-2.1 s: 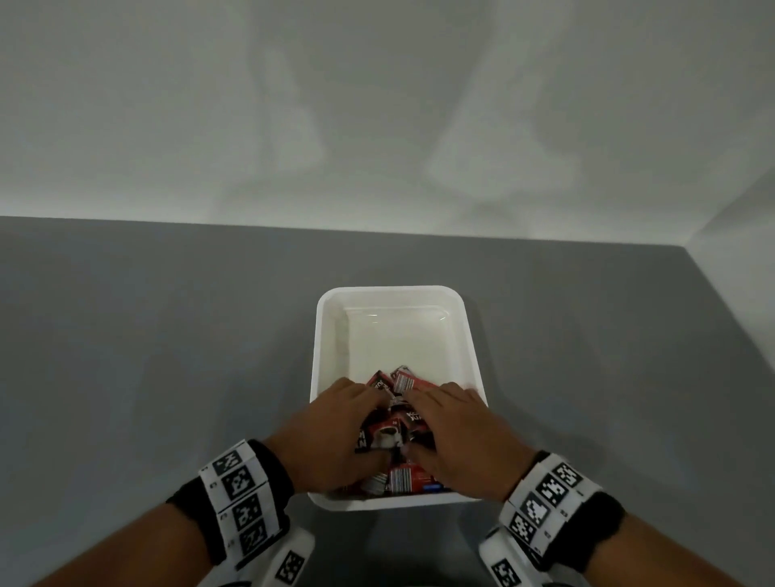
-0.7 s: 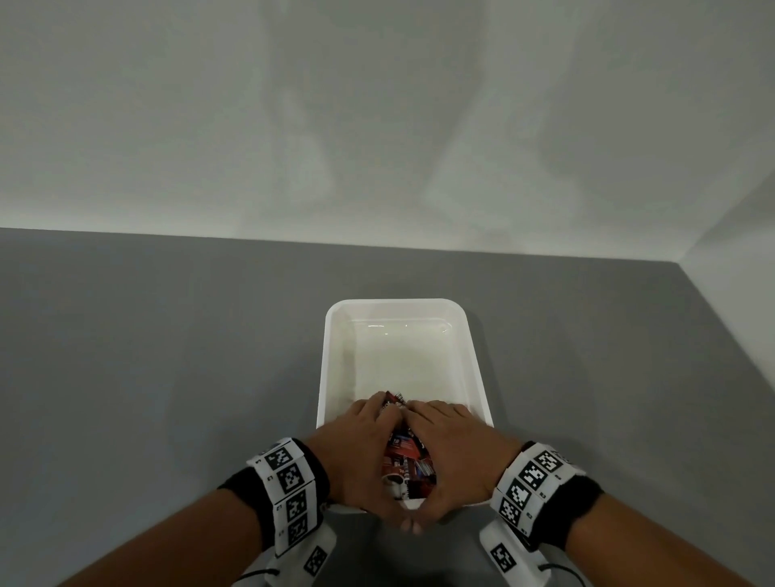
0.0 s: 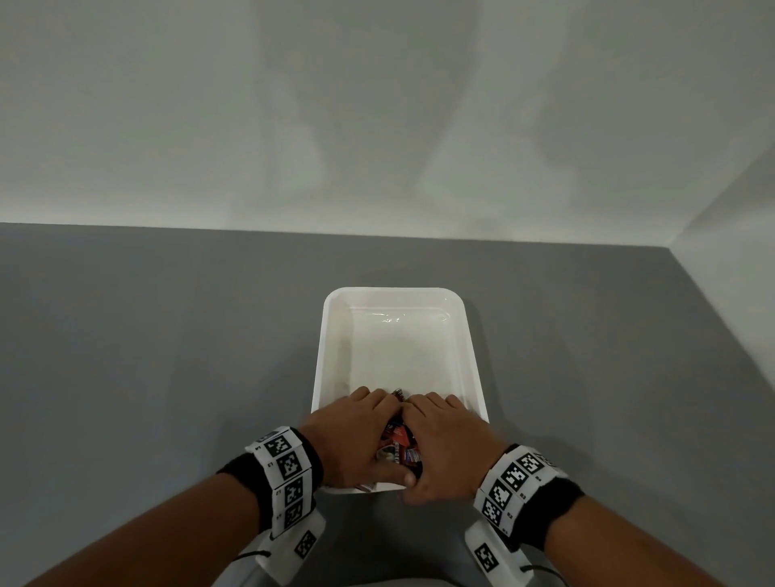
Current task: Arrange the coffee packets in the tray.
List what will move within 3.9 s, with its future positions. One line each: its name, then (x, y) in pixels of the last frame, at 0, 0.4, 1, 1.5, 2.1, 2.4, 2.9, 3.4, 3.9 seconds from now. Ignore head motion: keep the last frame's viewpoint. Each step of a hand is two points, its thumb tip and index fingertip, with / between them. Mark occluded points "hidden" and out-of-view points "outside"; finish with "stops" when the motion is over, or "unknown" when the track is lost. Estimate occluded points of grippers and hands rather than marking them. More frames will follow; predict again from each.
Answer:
bunch of red coffee packets: hidden hidden (418, 397) (445, 350) (430, 339) (408, 333) (410, 344) (409, 328) (357, 303)
left hand: (421, 479)/(408, 409) (410, 468)/(405, 401) (377, 416)/(381, 403) (374, 403)/(381, 386) (444, 366)/(423, 330) (423, 356)/(437, 337) (429, 348)/(439, 345) (423, 338)/(443, 332) (395, 320)/(389, 307)
right hand: (393, 491)/(395, 417) (397, 493)/(392, 389) (419, 416)/(419, 406) (437, 362)/(432, 353) (424, 322)/(402, 322) (423, 317)/(433, 278) (393, 420)/(399, 277) (387, 370)/(408, 272) (438, 316)/(443, 313)

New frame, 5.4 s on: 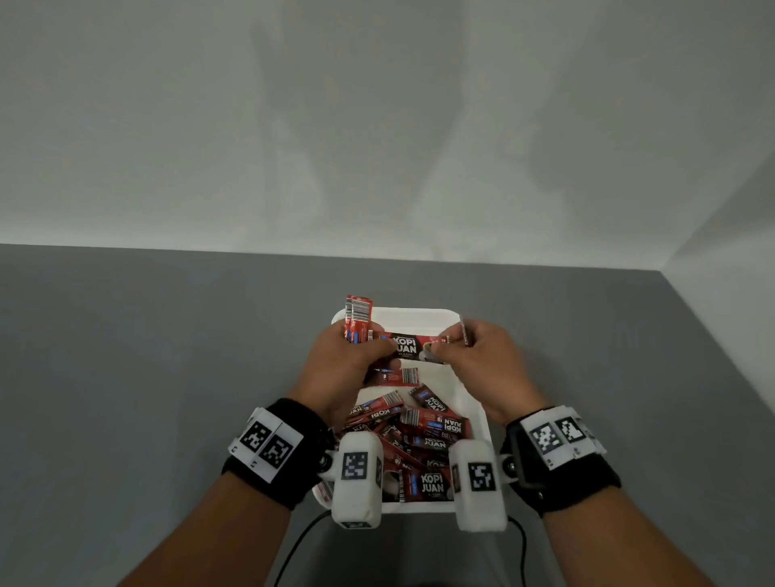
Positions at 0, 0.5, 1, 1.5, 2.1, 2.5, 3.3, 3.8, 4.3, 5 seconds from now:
bunch of red coffee packets: (357, 327) (379, 347) (364, 318) (352, 309) (463, 325) (479, 325) (396, 347) (401, 364) (382, 327) (324, 342)
red Kopi Juan coffee packet: hidden hidden hidden hidden hidden hidden hidden hidden (389, 309) (442, 354)
left hand: (393, 344)/(386, 337) (390, 335)/(412, 337) (393, 330)/(402, 336) (388, 339)/(388, 339) (391, 344)/(411, 331) (383, 338)/(382, 330) (405, 323)/(428, 339) (425, 354)/(439, 353) (407, 331)/(415, 324) (331, 363)/(335, 347)
right hand: (430, 343)/(443, 344) (426, 342)/(417, 353) (429, 338)/(436, 314) (421, 339)/(444, 320) (426, 310)/(426, 322) (432, 322)/(446, 320) (387, 389)/(411, 297) (401, 419)/(378, 307) (397, 357)/(409, 312) (453, 367)/(447, 372)

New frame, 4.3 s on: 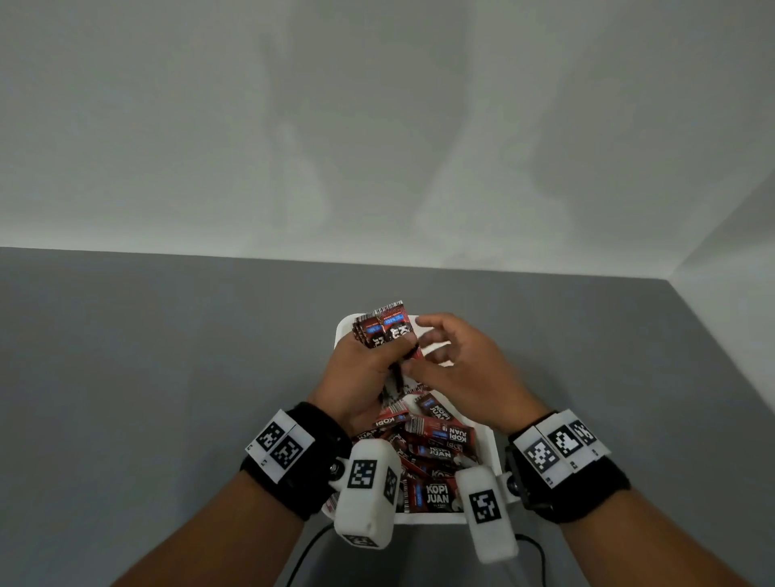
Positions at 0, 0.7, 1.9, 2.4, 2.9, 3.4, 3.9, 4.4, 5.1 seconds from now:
bunch of red coffee packets: (386, 335) (328, 348) (332, 354) (331, 348) (357, 331) (319, 338) (311, 341) (327, 345) (331, 342)
red Kopi Juan coffee packet: (400, 332) (449, 366) (411, 330) (410, 314) stops
red Kopi Juan coffee packet: hidden hidden hidden hidden (369, 323) (415, 347) (385, 343) stops
left hand: (411, 339)/(420, 332) (334, 370)/(338, 354) (338, 374)/(343, 356) (344, 357)/(347, 345) (371, 325)/(377, 329) (343, 333)/(345, 327) (339, 345)/(341, 344) (349, 355)/(352, 350) (343, 360)/(357, 348)
right hand: (401, 366)/(413, 320) (457, 376)/(451, 381) (428, 347)/(425, 346) (435, 372)/(433, 372) (383, 338)/(388, 334) (418, 330)/(409, 337) (407, 340)/(403, 345) (382, 387)/(389, 372) (379, 376)/(389, 362)

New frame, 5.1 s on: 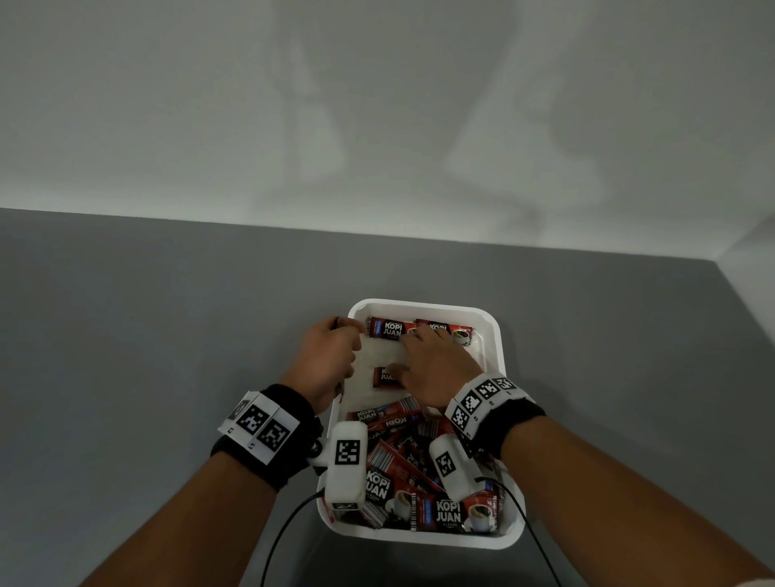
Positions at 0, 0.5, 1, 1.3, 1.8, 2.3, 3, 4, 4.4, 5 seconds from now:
bunch of red coffee packets: (338, 326) (352, 320) (325, 320) (325, 326) (330, 333) (336, 331) hidden hidden hidden hidden
red Kopi Juan coffee packet: hidden (390, 321) (429, 339) (431, 336) (433, 337) (436, 335) hidden hidden (443, 335) (443, 335)
left hand: (350, 345)/(366, 332) (380, 304)/(384, 307) (354, 323)/(358, 321) (356, 327)/(359, 334) (358, 339)/(360, 336) (356, 340)/(362, 345) (372, 323)/(370, 316) (352, 339)/(353, 341) (358, 343)/(360, 339) (370, 350)/(380, 345)
right hand: (389, 362)/(401, 345) (409, 331)/(407, 322) (449, 332)/(442, 334) (455, 328)/(449, 330) (416, 365)/(421, 358) (412, 364)/(421, 350) (404, 332)/(402, 326) (414, 334)/(415, 343) (390, 372)/(401, 349) (446, 392)/(447, 371)

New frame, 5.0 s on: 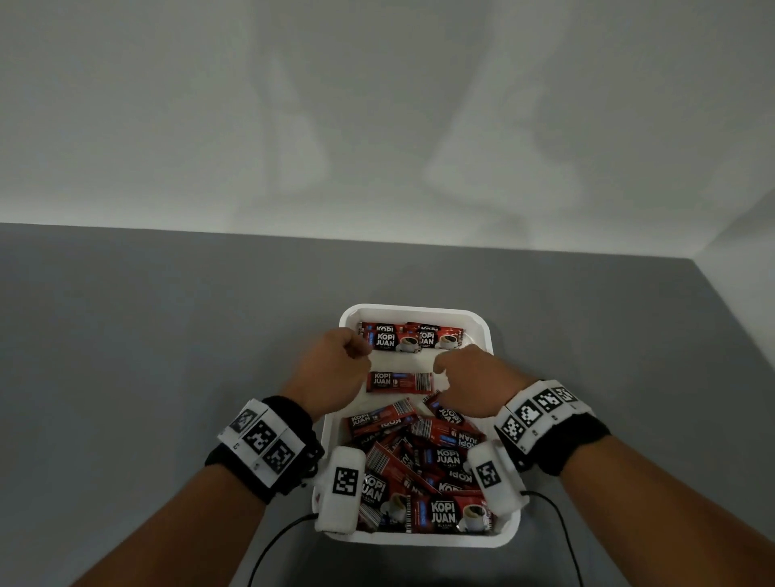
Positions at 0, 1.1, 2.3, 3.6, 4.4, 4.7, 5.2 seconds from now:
bunch of red coffee packets: hidden (453, 384) (417, 365) (418, 348) (373, 330) (380, 335) (386, 347)
red Kopi Juan coffee packet: hidden hidden hidden hidden (430, 356) (427, 373) (453, 342)
left hand: (361, 356)/(371, 350) (399, 400)/(392, 383) (406, 357)/(433, 359) (444, 363)/(452, 362) (404, 352)/(402, 335) (414, 363)/(406, 335) (394, 348)/(408, 349)
right hand: (437, 395)/(438, 375) (454, 391)/(448, 396) (433, 367)/(428, 346) (396, 400)/(411, 303) (453, 358)/(465, 342) (440, 381)/(442, 356) (433, 332)/(428, 354)

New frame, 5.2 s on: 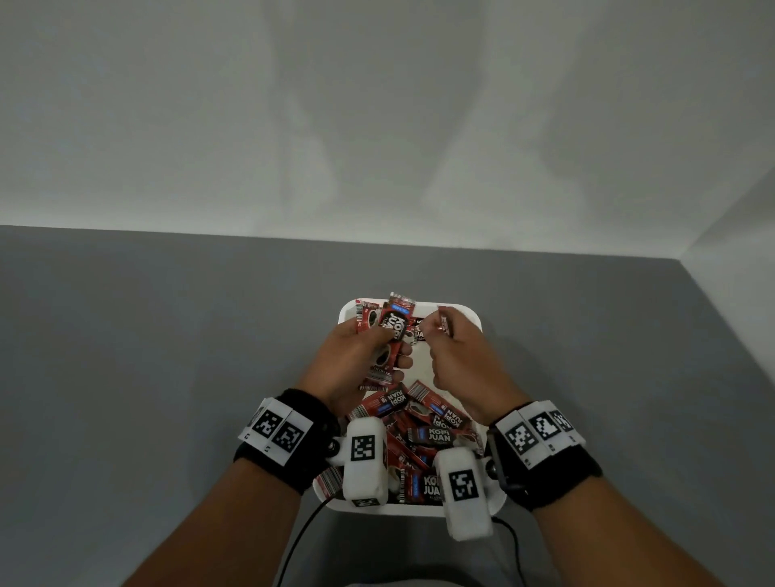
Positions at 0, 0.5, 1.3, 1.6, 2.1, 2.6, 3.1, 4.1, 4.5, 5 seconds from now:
bunch of red coffee packets: (383, 330) (378, 319) (388, 330) (382, 349) (360, 304) (403, 324) (369, 311) (479, 314) (472, 304) (419, 331)
red Kopi Juan coffee packet: (444, 324) (473, 308) (458, 308) (470, 308) (482, 311) (469, 297) (477, 304) hidden hidden hidden
red Kopi Juan coffee packet: hidden (385, 316) (417, 334) (422, 332) (421, 326) (419, 324) (417, 322) hidden hidden hidden
red Kopi Juan coffee packet: hidden hidden hidden hidden hidden hidden hidden (413, 329) (412, 309) hidden
left hand: (390, 331)/(403, 332) (400, 338)/(400, 326) (414, 339)/(423, 335) (400, 327)/(421, 339) (392, 323)/(382, 315) (414, 337)/(432, 332) (401, 334)/(404, 326) (396, 339)/(394, 321) (393, 324)/(389, 312) (409, 325)/(417, 314)
right hand: (426, 315)/(422, 335) (442, 308)/(440, 313) (423, 312)/(419, 322) (433, 317)/(430, 313) (443, 327)/(446, 309) (439, 306)/(439, 308) (435, 315)/(446, 323) (434, 327)/(444, 320) (427, 310)/(446, 301) (418, 346)/(412, 311)

